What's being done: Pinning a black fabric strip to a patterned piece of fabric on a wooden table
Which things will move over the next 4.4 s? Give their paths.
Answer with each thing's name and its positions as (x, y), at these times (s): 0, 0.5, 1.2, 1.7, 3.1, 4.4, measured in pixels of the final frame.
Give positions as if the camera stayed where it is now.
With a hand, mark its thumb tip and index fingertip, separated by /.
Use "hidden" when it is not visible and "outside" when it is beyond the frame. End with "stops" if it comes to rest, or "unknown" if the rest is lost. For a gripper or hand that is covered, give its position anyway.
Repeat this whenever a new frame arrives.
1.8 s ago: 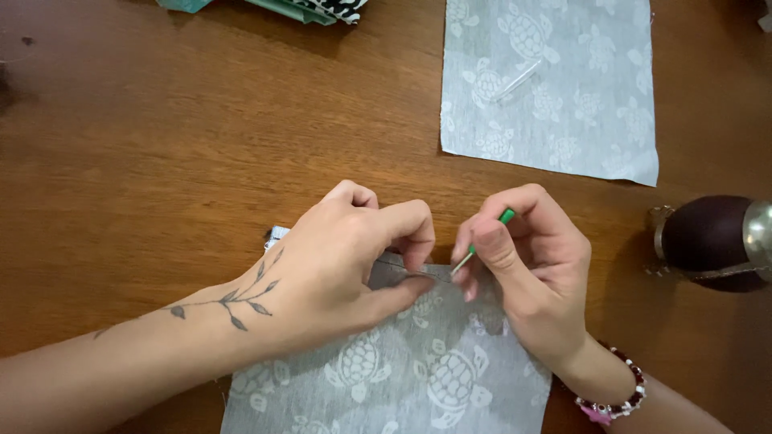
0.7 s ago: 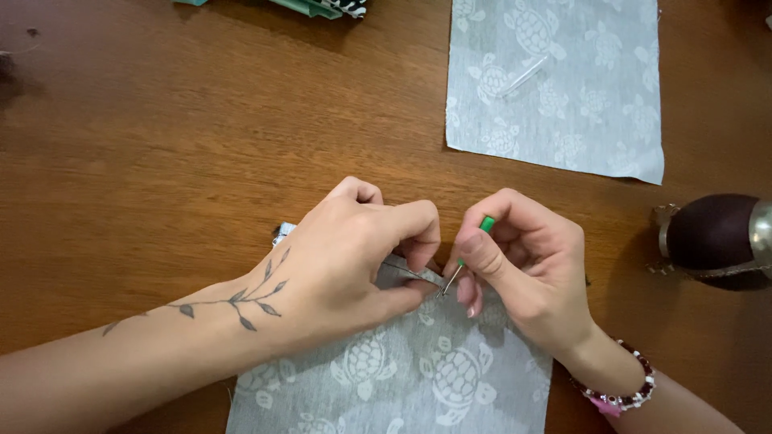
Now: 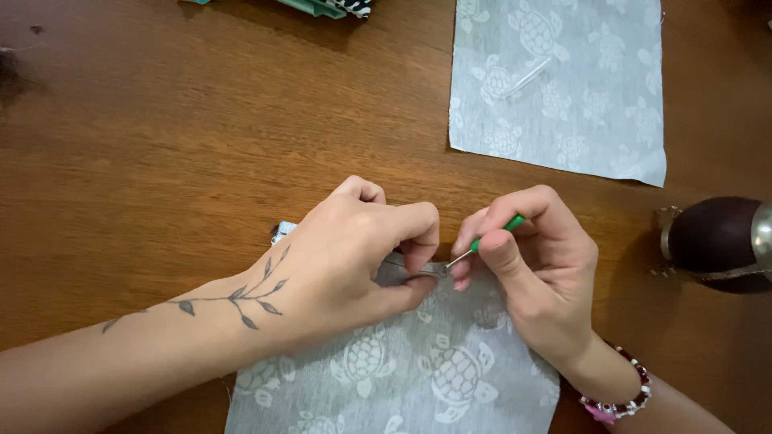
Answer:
green-handled seam ripper: (484, 240) (479, 241) (484, 265) (486, 239) (482, 242) (477, 246)
grey turtle-print fabric with black strip: (397, 356) (395, 355) (412, 343) (407, 346) (405, 349) (403, 352)
right hand: (488, 235)/(486, 234) (479, 239)/(480, 239) (482, 247)/(475, 258) (491, 237)/(483, 238) (489, 241)/(483, 242) (483, 250)/(480, 246)

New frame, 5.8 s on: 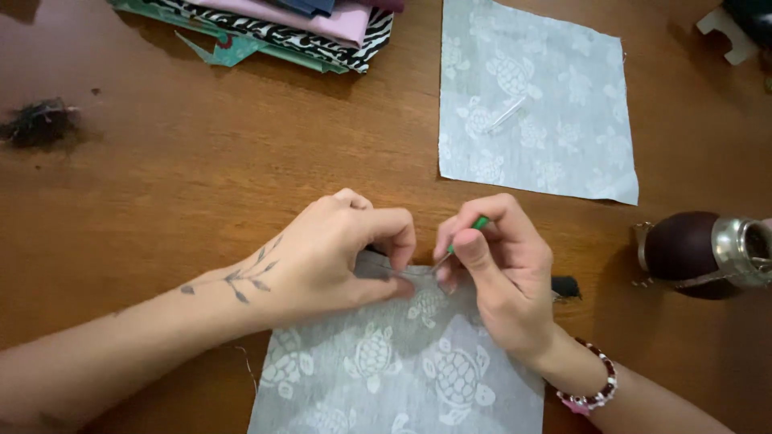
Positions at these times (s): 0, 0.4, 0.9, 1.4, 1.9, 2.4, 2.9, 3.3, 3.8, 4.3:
green-handled seam ripper: (460, 241) (466, 229) (464, 229) (458, 242) (457, 245) (454, 245) (455, 259) (469, 255) (450, 243) (452, 262)
grey turtle-print fabric with black strip: (401, 356) (410, 338) (410, 341) (414, 343) (405, 342) stops
left hand: (409, 295)/(389, 270) (407, 294)/(382, 273) (408, 294)/(379, 274) (408, 281)/(388, 275) (404, 283)/(383, 269) (403, 284)/(381, 270) (396, 278)/(384, 271) (403, 278)/(382, 266) (400, 283)/(381, 269) (403, 275)/(381, 268)
right hand: (460, 236)/(455, 238) (455, 234)/(450, 238) (451, 233)/(448, 240) (442, 244)/(444, 257) (465, 237)/(457, 241) (454, 237)/(449, 242) (452, 251)/(449, 261) (467, 247)/(461, 261) (456, 237)/(449, 242) (449, 257)/(444, 263)

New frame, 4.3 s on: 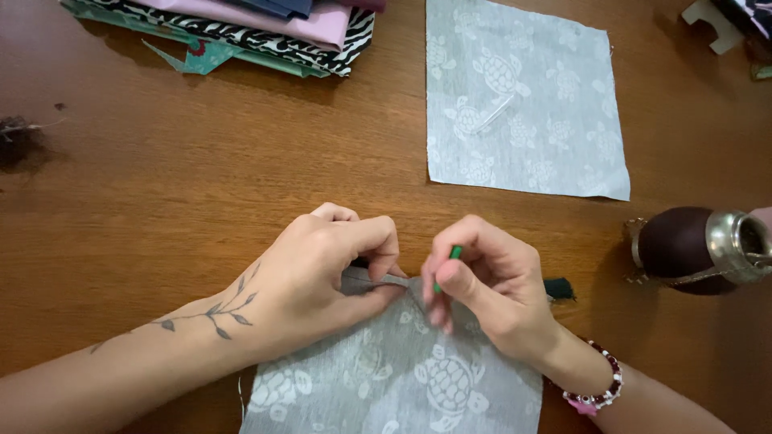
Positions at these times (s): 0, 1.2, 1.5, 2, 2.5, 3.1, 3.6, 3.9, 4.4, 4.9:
green-handled seam ripper: (444, 274) (433, 265) (437, 269) (445, 256) (436, 265) (428, 262) (417, 275) (487, 244) hidden hidden
left hand: (395, 287)/(370, 282) (390, 291)/(369, 284) (388, 292)/(367, 290) (390, 301)/(366, 285) (391, 303)/(363, 280) (392, 302)/(364, 283) (366, 302)/(369, 293) (380, 305)/(372, 289) (386, 299)/(376, 284) (384, 295)/(373, 282)
right hand: (441, 270)/(436, 275) (436, 256)/(432, 262) (440, 260)/(433, 269) (453, 247)/(443, 255) (442, 262)/(436, 264) (426, 264)/(420, 260) (400, 291)/(409, 282) (503, 232)/(467, 247) (427, 315)/(436, 290) (437, 283)/(433, 286)

